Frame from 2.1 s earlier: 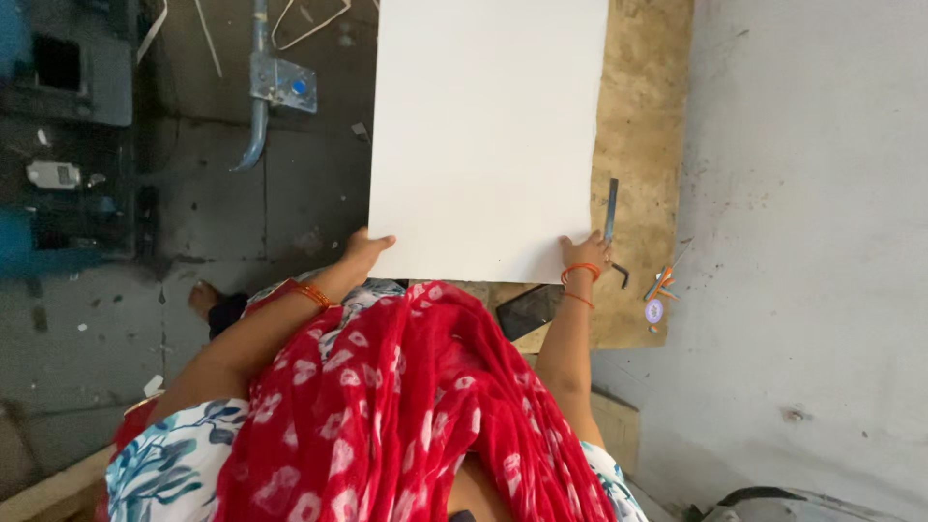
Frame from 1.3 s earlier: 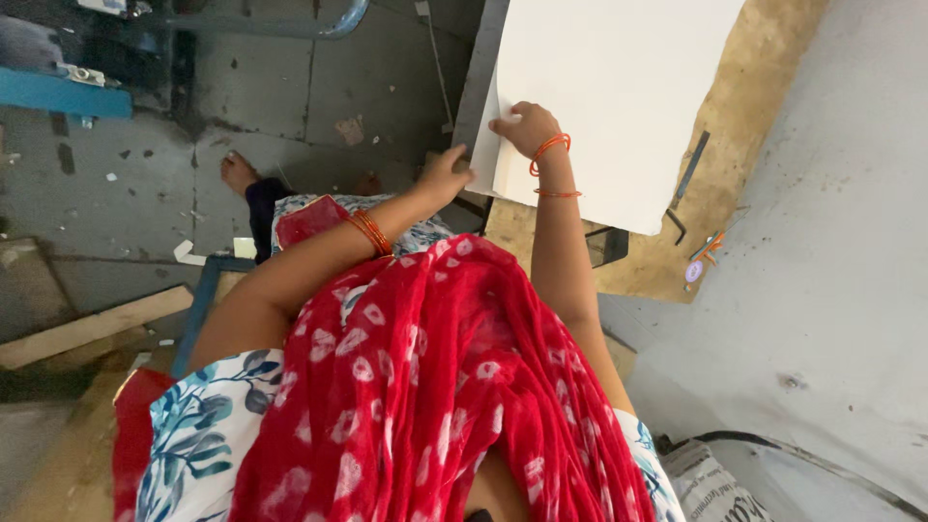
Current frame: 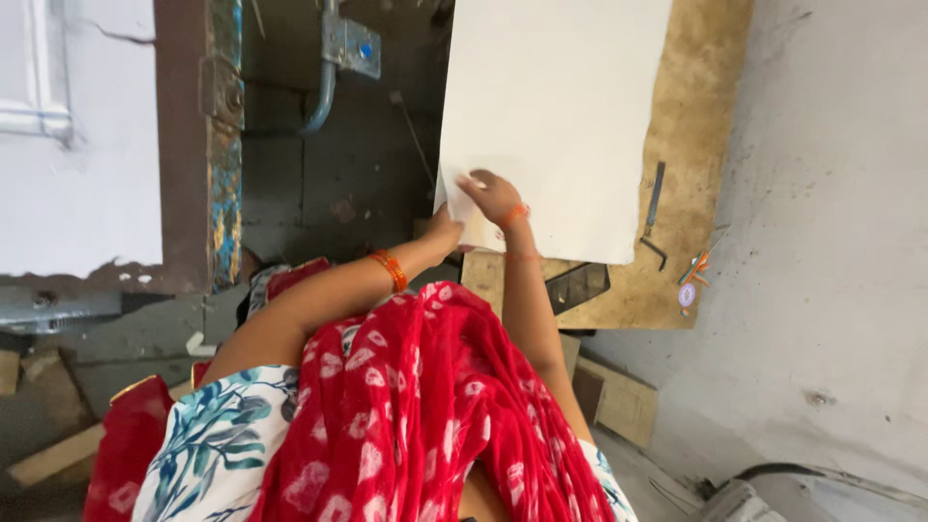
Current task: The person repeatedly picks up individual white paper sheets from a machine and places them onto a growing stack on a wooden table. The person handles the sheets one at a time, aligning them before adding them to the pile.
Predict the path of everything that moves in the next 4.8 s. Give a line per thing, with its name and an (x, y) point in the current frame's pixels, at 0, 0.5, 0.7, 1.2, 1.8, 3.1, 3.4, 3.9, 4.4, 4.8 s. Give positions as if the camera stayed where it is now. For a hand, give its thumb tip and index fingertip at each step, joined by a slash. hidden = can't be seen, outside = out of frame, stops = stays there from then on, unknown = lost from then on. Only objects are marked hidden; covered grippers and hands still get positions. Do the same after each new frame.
white paper sheet: (552, 101) (573, 87) (566, 96) (547, 76) (664, 47) outside outside outside outside outside
white paper sheet: hidden (727, 108) (727, 108) (727, 108) (727, 108) (727, 108) (727, 108) (727, 108) (560, 71) (559, 124)
left hand: (462, 223)/(459, 208) (449, 197)/(443, 177) (450, 183)/(441, 161) (409, 165)/(418, 155) (526, 139)/(553, 64) outside outside outside outside (310, 183)/(321, 145)
right hand: (471, 182)/(483, 176) (604, 241)/(620, 246) (608, 237)/(607, 244) (615, 216)/(615, 205) (620, 245)/(631, 220) outside (268, 46)/outside (368, 46)/(371, 29) (461, 163)/(490, 145) (469, 157)/(485, 151)

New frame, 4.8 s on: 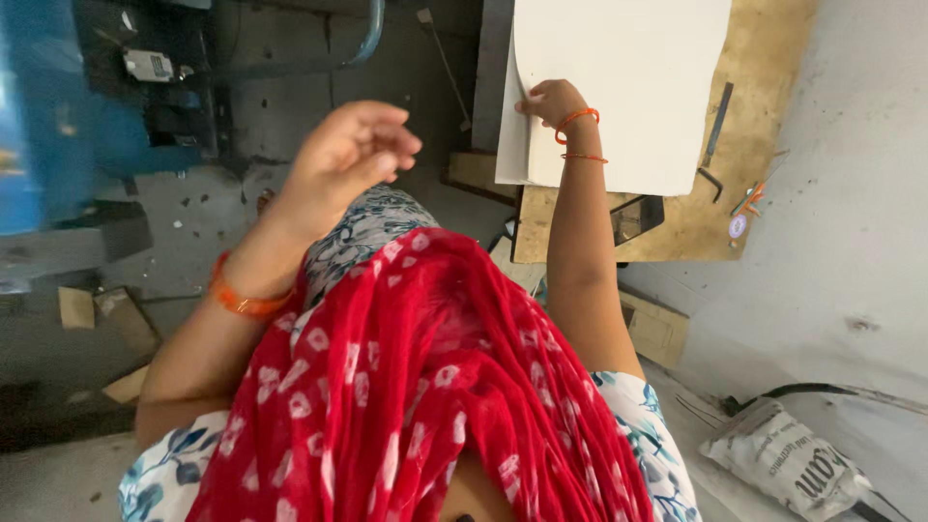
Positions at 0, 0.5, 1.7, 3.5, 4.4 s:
white paper sheet: (619, 73) (620, 76) outside hidden hidden
white paper sheet: hidden hidden (760, 65) (645, 52) (627, 76)
left hand: (391, 165)/(400, 123) (521, 165)/(520, 149) (403, 76)/(427, 6) (158, 106)/(111, 34) (524, 157)/(514, 133)
right hand: (517, 109)/(532, 100) (514, 102)/(524, 94) (598, 199)/(611, 166) (544, 115)/(563, 108) (505, 118)/(532, 105)

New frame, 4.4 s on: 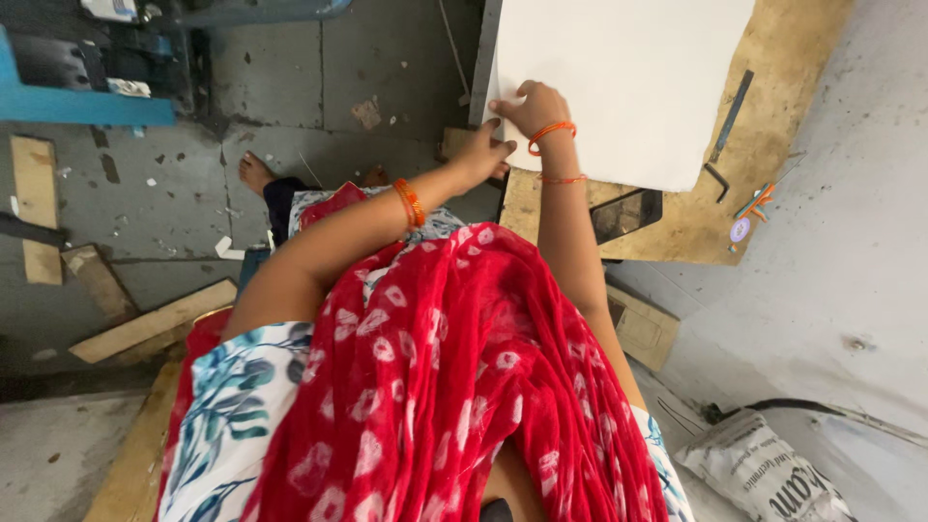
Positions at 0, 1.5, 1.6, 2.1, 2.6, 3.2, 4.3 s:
white paper sheet: (616, 73) outside outside outside stops
white paper sheet: hidden outside outside outside (655, 35) (655, 12) hidden
left hand: (507, 147)/(500, 120) outside outside unknown
right hand: (489, 106)/(519, 94) outside outside (538, 60)/(581, 66) (544, 89)/(561, 83) (519, 98)/(540, 73) (598, 22)/outside

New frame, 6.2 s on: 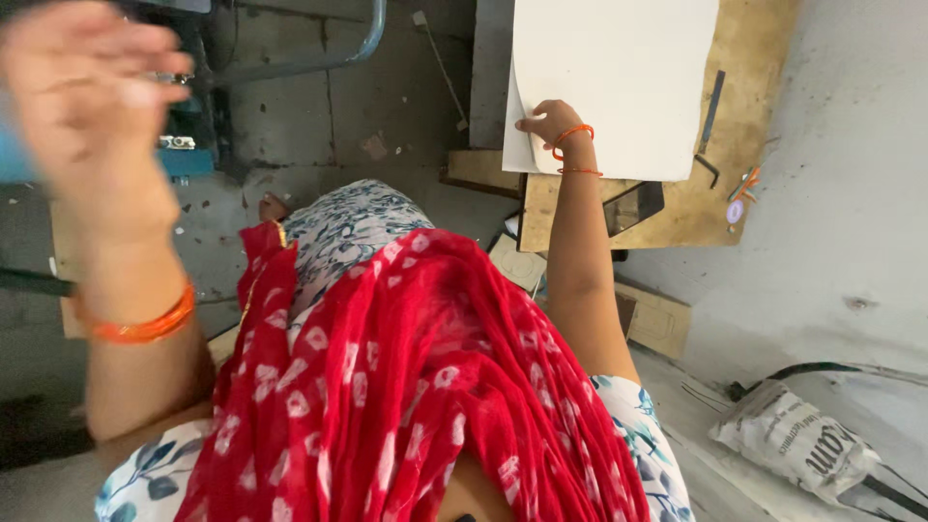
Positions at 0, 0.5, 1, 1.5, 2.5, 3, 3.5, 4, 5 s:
white paper sheet: (612, 70) (613, 81) (611, 28) outside outside outside stops
white paper sheet: hidden hidden hidden outside outside outside (626, 79) (629, 86) outside
left hand: (121, 120)/(59, 52) (501, 177)/(501, 167) (490, 157)/(503, 133) (386, 113)/(393, 45) outside unknown
right hand: (518, 125)/(538, 115) (506, 120)/(529, 109) (551, 123)/(559, 112) (573, 184)/(575, 160) outside (535, 109)/(577, 93) (528, 131)/(547, 115) (520, 127)/(538, 111) (581, 173)/(575, 151)

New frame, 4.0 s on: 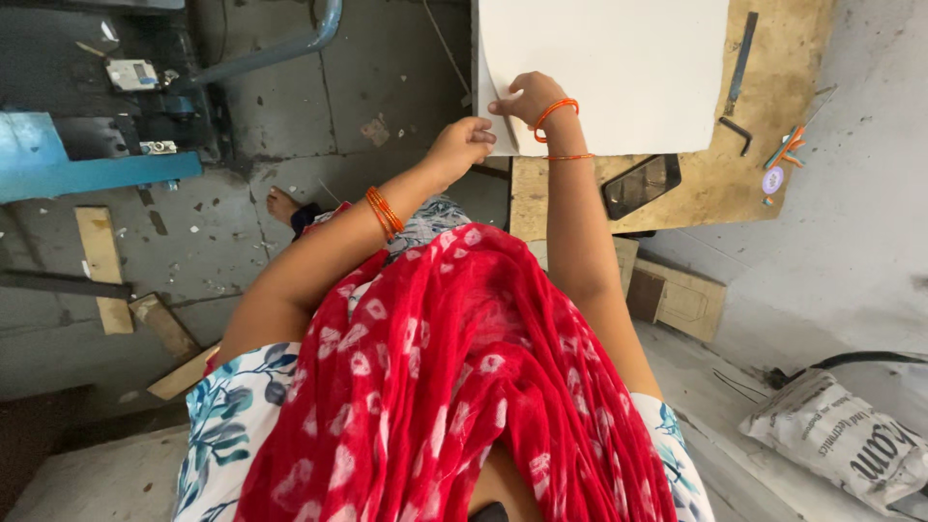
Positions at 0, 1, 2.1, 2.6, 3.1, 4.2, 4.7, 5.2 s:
white paper sheet: (603, 61) outside outside hidden hidden hidden hidden hidden
white paper sheet: hidden outside outside outside (644, 26) outside hidden outside
left hand: (490, 146)/(492, 126) (218, 51)/outside outside unknown
right hand: (492, 111)/(516, 92) (548, 159)/(546, 135) outside (523, 95)/(563, 90) (540, 96)/(554, 90) (616, 113)/(615, 129) outside outside

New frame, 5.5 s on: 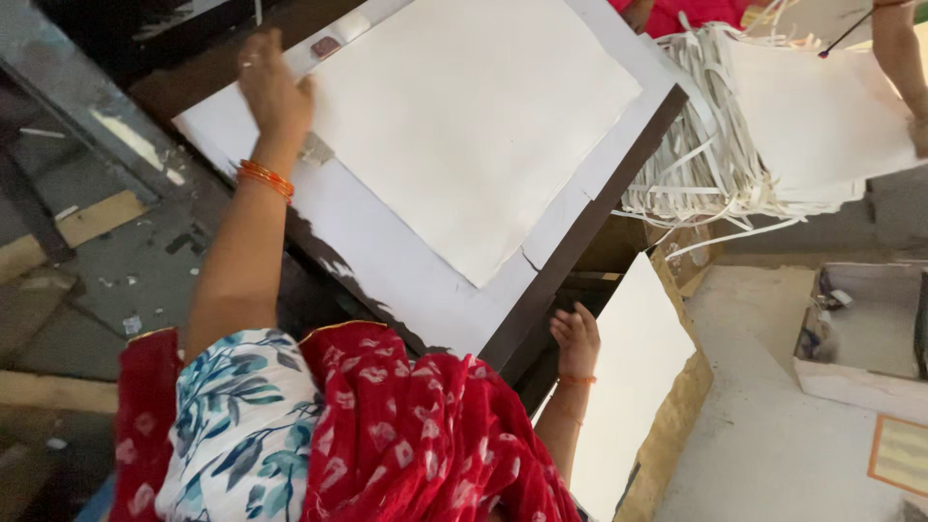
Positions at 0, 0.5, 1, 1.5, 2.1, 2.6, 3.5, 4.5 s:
white paper sheet: (631, 377) (628, 356) (591, 389) (587, 386) (644, 370) (637, 191) (441, 85) hidden
white paper sheet: hidden hidden hidden hidden (657, 365) (657, 365) (657, 365) (620, 374)
left hand: (316, 80)/(281, 36) (527, 352)/(541, 339) (490, 375)/(493, 369) (487, 387)/(488, 378) (605, 360)/(624, 345) (471, 71)/(470, 69) (260, 86)/(240, 58) (510, 361)/(518, 351)
right hand: (576, 315)/(573, 303) (530, 367)/(559, 374) (510, 376)/(525, 377) (500, 367)/(516, 371) (570, 452)/(562, 450) (602, 315)/(619, 300) (579, 268)/(578, 262) (506, 357)/(523, 367)

